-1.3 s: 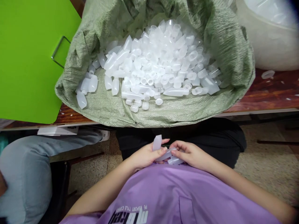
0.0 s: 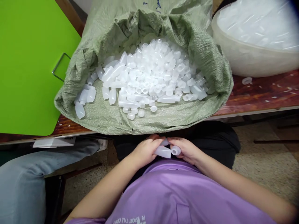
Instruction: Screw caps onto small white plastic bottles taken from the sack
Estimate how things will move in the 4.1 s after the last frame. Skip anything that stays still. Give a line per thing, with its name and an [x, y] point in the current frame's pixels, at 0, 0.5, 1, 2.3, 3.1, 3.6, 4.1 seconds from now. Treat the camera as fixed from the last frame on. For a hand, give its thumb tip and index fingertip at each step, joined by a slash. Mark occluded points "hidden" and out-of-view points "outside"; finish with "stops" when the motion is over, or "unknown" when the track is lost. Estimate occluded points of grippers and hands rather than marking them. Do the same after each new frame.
small white plastic bottle: [163, 152] [163, 138] [164, 150] [163, 145] [162, 146] [160, 135] [160, 137]
small white plastic bottle: [164, 142] hidden hidden [175, 150] [168, 151] hidden hidden
small white plastic bottle: [176, 150] [173, 136] hidden hidden hidden hidden hidden
small white bottle cap: [187, 97] [187, 97] [187, 97] [187, 97] [187, 97] [191, 97] [170, 148]
left hand: [157, 151]/[165, 139] [172, 140]/[171, 140] [172, 157]/[172, 144] [173, 150]/[172, 145] [166, 151]/[168, 147] [159, 138]/[158, 128] [163, 138]/[165, 147]
right hand: [168, 138]/[168, 144] [175, 129]/[172, 135] [195, 125]/[190, 126] [180, 143]/[178, 154] [169, 149]/[170, 151] [191, 100]/[186, 99] [174, 154]/[166, 149]

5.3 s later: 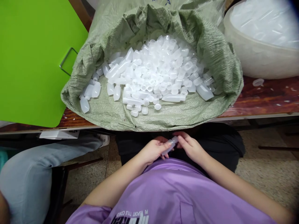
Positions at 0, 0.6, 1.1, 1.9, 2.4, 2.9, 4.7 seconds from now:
small white plastic bottle: [169, 146] [168, 149] [170, 159] hidden hidden hidden hidden
small white bottle cap: [175, 140] [177, 149] hidden hidden hidden hidden hidden
small white bottle cap: hidden hidden hidden hidden [186, 95] [193, 99] [191, 110]
left hand: [174, 145]/[171, 146] [172, 155]/[171, 144] [179, 173]/[172, 168] [172, 147]/[167, 131] [92, 100]/[97, 94] [89, 86]/[88, 75] [83, 101]/[83, 101]
right hand: [176, 139]/[173, 138] [176, 142]/[174, 150] [174, 159]/[173, 157] [187, 135]/[183, 132] [185, 99]/[181, 93] [189, 106]/[190, 93] [184, 116]/[189, 107]

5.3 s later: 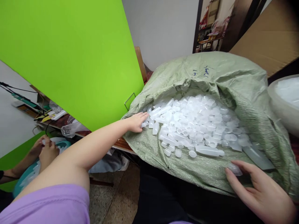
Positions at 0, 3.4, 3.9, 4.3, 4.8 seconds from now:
bunch of white plastic bottles: [145, 123] hidden hidden hidden [227, 216]
small white bottle cap: [235, 169] hidden hidden [217, 186] [232, 198]

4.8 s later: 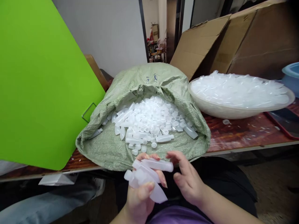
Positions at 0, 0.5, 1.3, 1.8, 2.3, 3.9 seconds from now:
bunch of white plastic bottles: [146, 177] [143, 179] [166, 198] [168, 188] [168, 189] hidden
small white bottle cap: [170, 167] [163, 167] hidden hidden hidden hidden
left hand: [154, 185]/[149, 160] [147, 186]/[144, 162] [170, 213]/[178, 185] [168, 204]/[173, 183] [166, 196]/[175, 186] unknown
right hand: [173, 167]/[165, 164] [164, 169]/[165, 174] [155, 148]/[154, 144] [176, 181]/[168, 177] [183, 197]/[173, 193] unknown

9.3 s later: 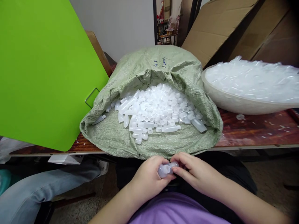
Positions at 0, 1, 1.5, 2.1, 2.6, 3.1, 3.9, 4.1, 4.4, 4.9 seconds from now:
bunch of white plastic bottles: [165, 170] [170, 171] [173, 179] [177, 186] [177, 189] [176, 190] hidden hidden hidden hidden
small white plastic bottle: [171, 129] [171, 129] [171, 129] [171, 129] [171, 129] [171, 129] [171, 129] [171, 129] [174, 135] [180, 147]
small white bottle cap: hidden hidden hidden hidden hidden hidden hidden [181, 119] [181, 120] [185, 139]
left hand: [174, 178]/[171, 169] [179, 185]/[173, 180] [179, 209]/[182, 194] [179, 203]/[177, 186] [177, 206]/[179, 198] [176, 204]/[180, 195] [178, 156]/[170, 140] [183, 180]/[178, 163] [177, 136]/[174, 132] [178, 154]/[181, 148]
right hand: [175, 166]/[173, 164] [174, 163]/[167, 157] [185, 184]/[175, 179] [184, 183]/[181, 186] [179, 194]/[176, 190] [175, 179]/[180, 193] [185, 124]/[185, 120] [178, 121]/[182, 119] [179, 121]/[183, 117] [189, 145]/[188, 137]

